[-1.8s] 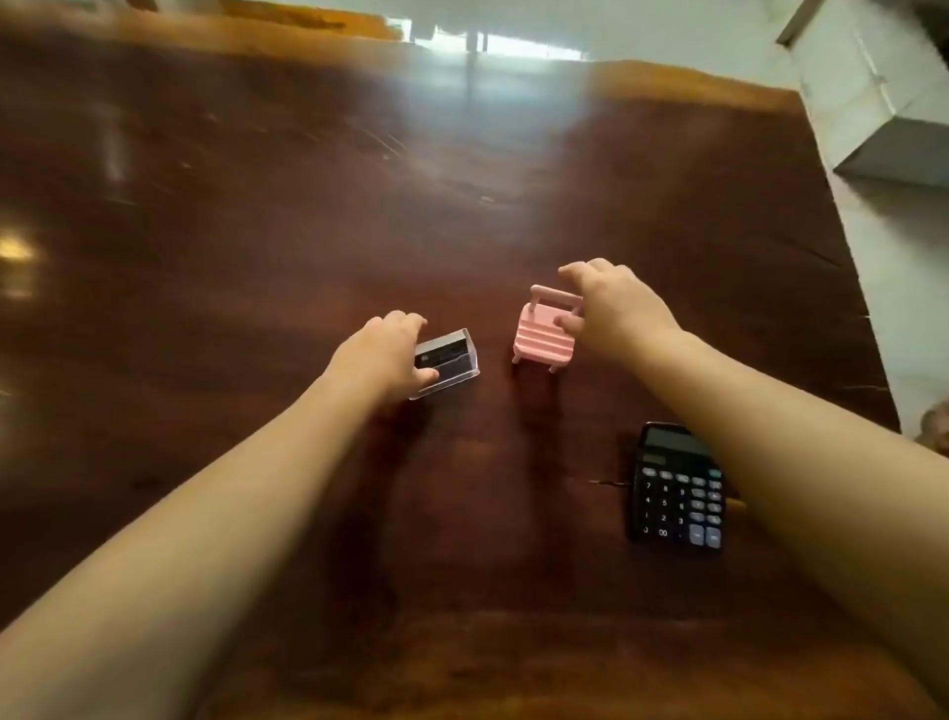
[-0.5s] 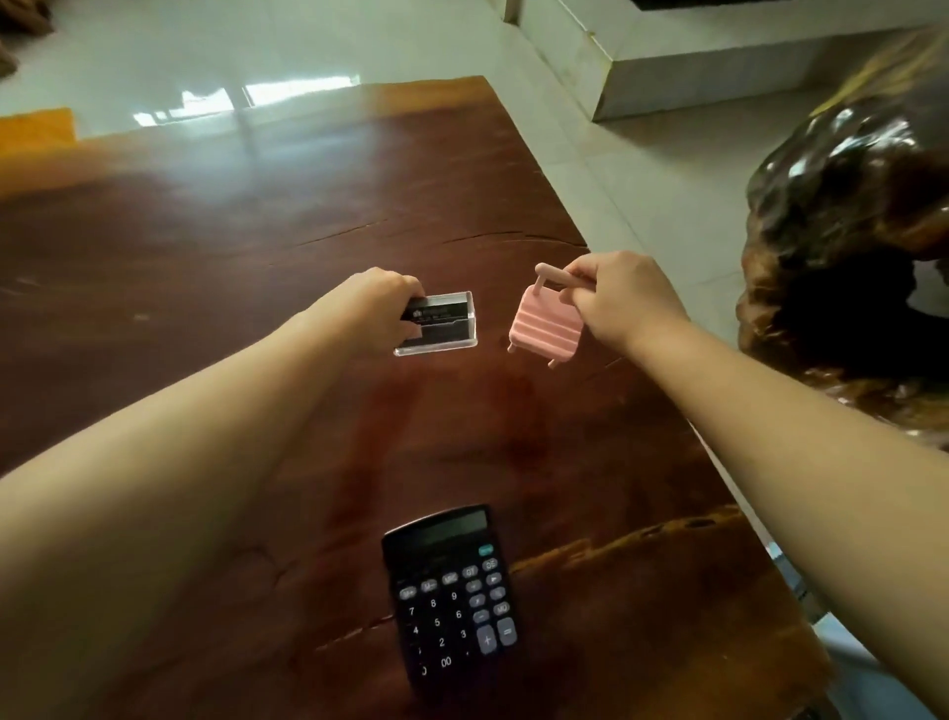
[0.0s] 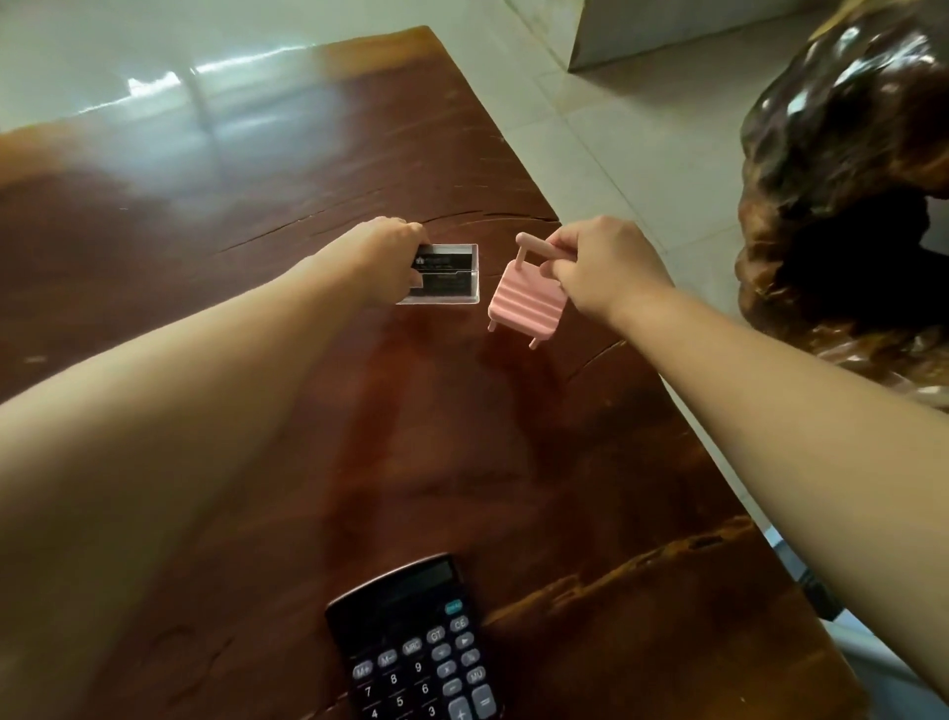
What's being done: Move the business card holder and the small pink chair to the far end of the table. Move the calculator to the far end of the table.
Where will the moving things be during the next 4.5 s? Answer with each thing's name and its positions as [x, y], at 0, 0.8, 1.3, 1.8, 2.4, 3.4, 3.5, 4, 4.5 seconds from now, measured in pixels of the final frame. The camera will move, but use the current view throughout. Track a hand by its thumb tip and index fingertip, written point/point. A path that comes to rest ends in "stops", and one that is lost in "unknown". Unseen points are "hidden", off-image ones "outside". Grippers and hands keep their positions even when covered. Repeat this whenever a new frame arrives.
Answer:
black calculator: [412, 650] [412, 650] [412, 650] [426, 638] [602, 427] [601, 388] stops
left hand: [415, 274]/[420, 255] [389, 354]/[373, 286] [367, 498]/[326, 414] [366, 500]/[325, 419] [367, 502]/[325, 420] [371, 503]/[327, 420] [374, 501]/[326, 418] [586, 549]/[532, 411] unknown
right hand: [545, 266]/[539, 261] [528, 296]/[537, 227] [405, 547]/[406, 506] [432, 558]/[429, 554] [641, 371]/[634, 374] [633, 348]/[636, 332] [638, 350]/[647, 320] [776, 546]/[820, 433] unknown

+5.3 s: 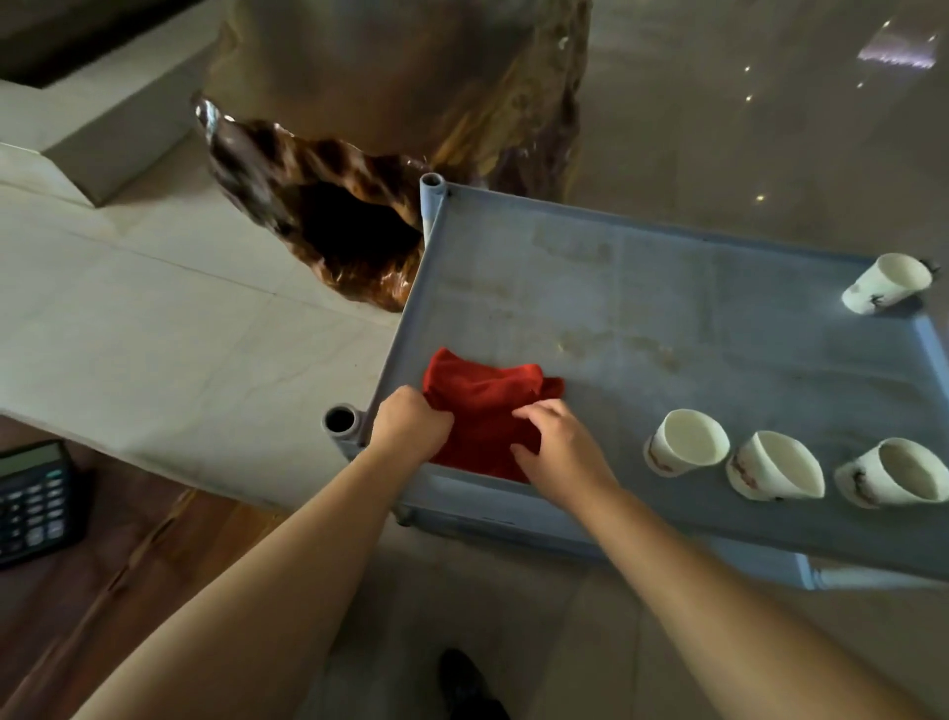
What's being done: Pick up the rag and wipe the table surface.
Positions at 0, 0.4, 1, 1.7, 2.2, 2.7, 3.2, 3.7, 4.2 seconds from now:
red rag: [485, 414] [410, 412] outside outside outside outside outside outside [172, 602]
left hand: [444, 418]/[426, 425] [393, 392]/[380, 396] outside outside outside outside unknown
right hand: [518, 451]/[516, 418] [376, 481]/[389, 399] outside outside outside outside outside outside outside/[27, 700]

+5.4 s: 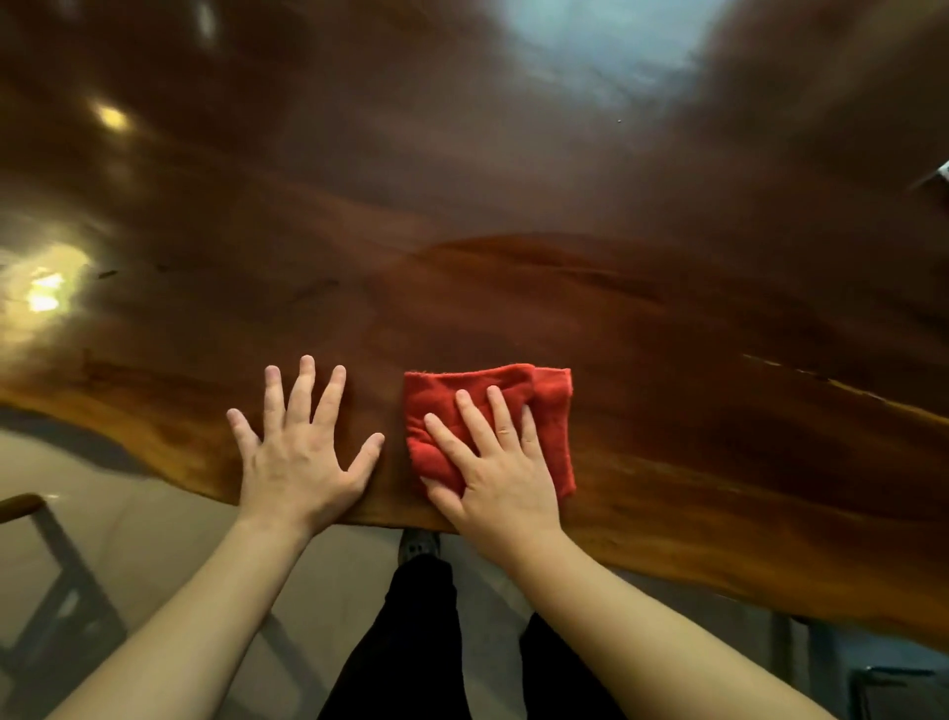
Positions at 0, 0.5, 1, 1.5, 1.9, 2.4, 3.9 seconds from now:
red rag: [489, 432] [554, 441] [810, 485] outside outside [834, 316] [820, 483]
left hand: [378, 434]/[336, 369] [494, 423]/[477, 350] [739, 444]/[730, 369] [848, 441]/[810, 347] [798, 391]/[749, 294] [687, 342]/[632, 253] [858, 419]/[822, 321]
right hand: [423, 476]/[431, 414] [522, 490]/[523, 428] [802, 488]/[819, 445] outside outside [808, 281]/[835, 257] [813, 494]/[833, 438]

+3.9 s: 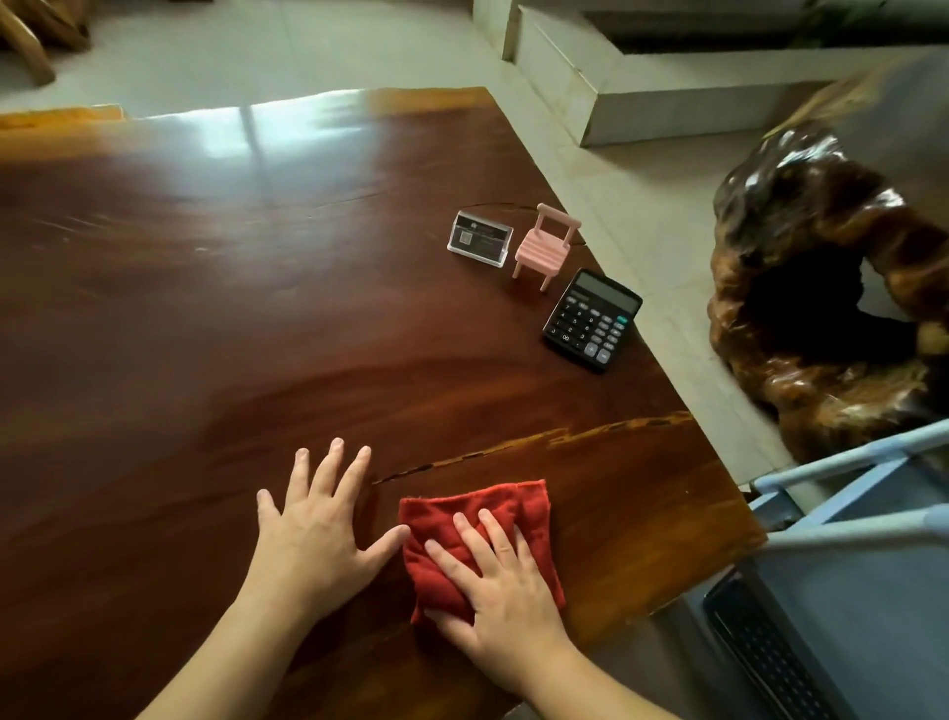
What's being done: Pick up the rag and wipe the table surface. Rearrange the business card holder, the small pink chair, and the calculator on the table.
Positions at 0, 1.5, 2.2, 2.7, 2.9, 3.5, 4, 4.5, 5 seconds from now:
clear business card holder: [480, 239] [486, 236] [460, 247] [229, 301] [106, 349] [33, 417] [21, 415] stops
small pink chair: [544, 248] [544, 248] [527, 248] [349, 278] [249, 310] [130, 370] [132, 379] stops
red rag: [480, 551] [487, 525] stops
left hand: [407, 525]/[362, 443] [480, 233]/[472, 204] [451, 244]/[451, 222] [205, 307]/[209, 277] [73, 364]/[77, 332] outside/[5, 399] [10, 387]/outside [306, 294]/[291, 246] [485, 329]/[468, 288]
right hand: [427, 607]/[427, 536] [564, 228]/[567, 204] [541, 217]/[536, 215] [345, 237]/[342, 234] [240, 263]/[230, 267] [88, 329]/[86, 323] [110, 347]/[81, 287] [364, 290]/[372, 239] [610, 292]/[624, 261]

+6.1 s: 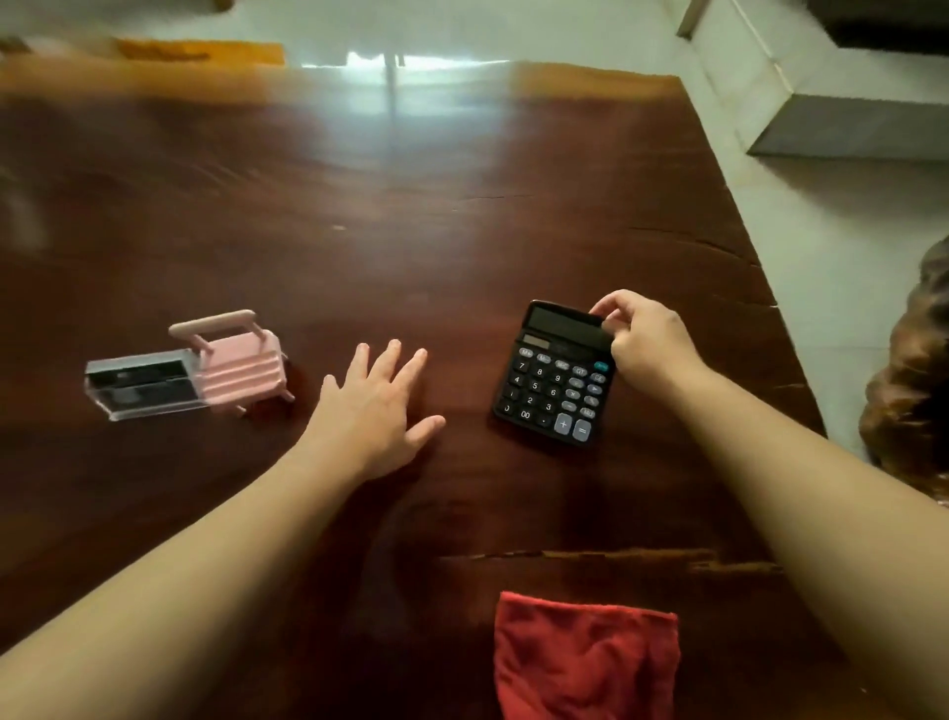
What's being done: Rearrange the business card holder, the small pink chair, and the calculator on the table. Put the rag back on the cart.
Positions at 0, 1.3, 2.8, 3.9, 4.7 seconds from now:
black calculator: [558, 373] [365, 351] [331, 358] stops
red rag: [586, 662] [586, 662] [586, 662] [561, 684] hidden
left hand: [443, 414]/[421, 343] [275, 462]/[236, 418] [248, 537]/[217, 476] [556, 680]/[516, 666] unknown
right hand: [617, 323]/[593, 323] [405, 289]/[375, 292] [413, 403]/[427, 356] [606, 680]/[621, 694] unknown

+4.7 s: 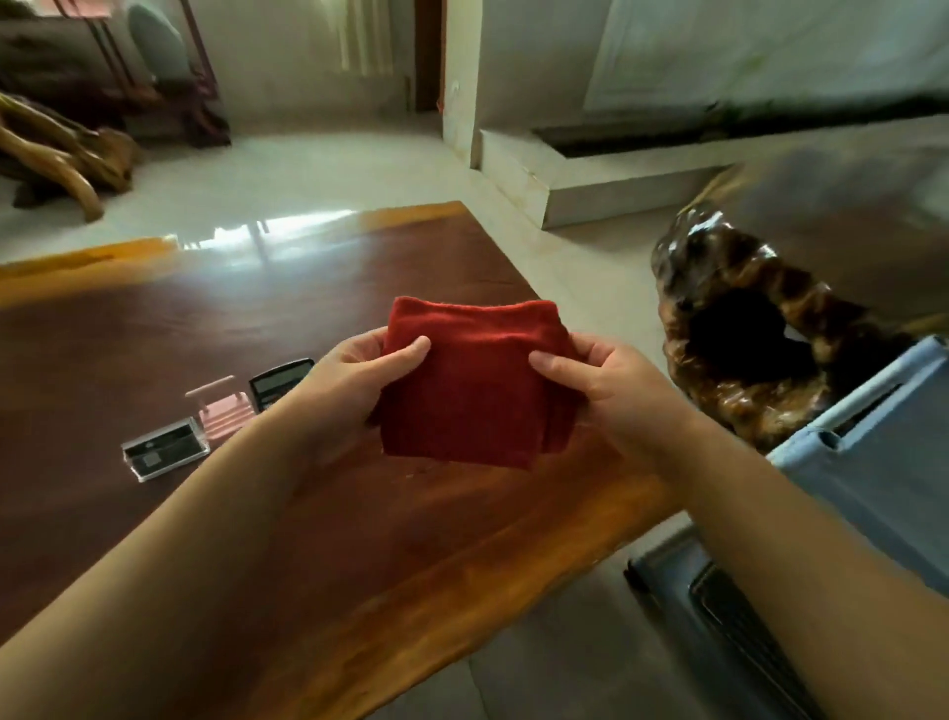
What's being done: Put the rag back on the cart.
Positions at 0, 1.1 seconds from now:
red rag: [474, 380] [933, 538]
left hand: [435, 347]/[444, 345] outside
right hand: [534, 357]/[521, 353] outside

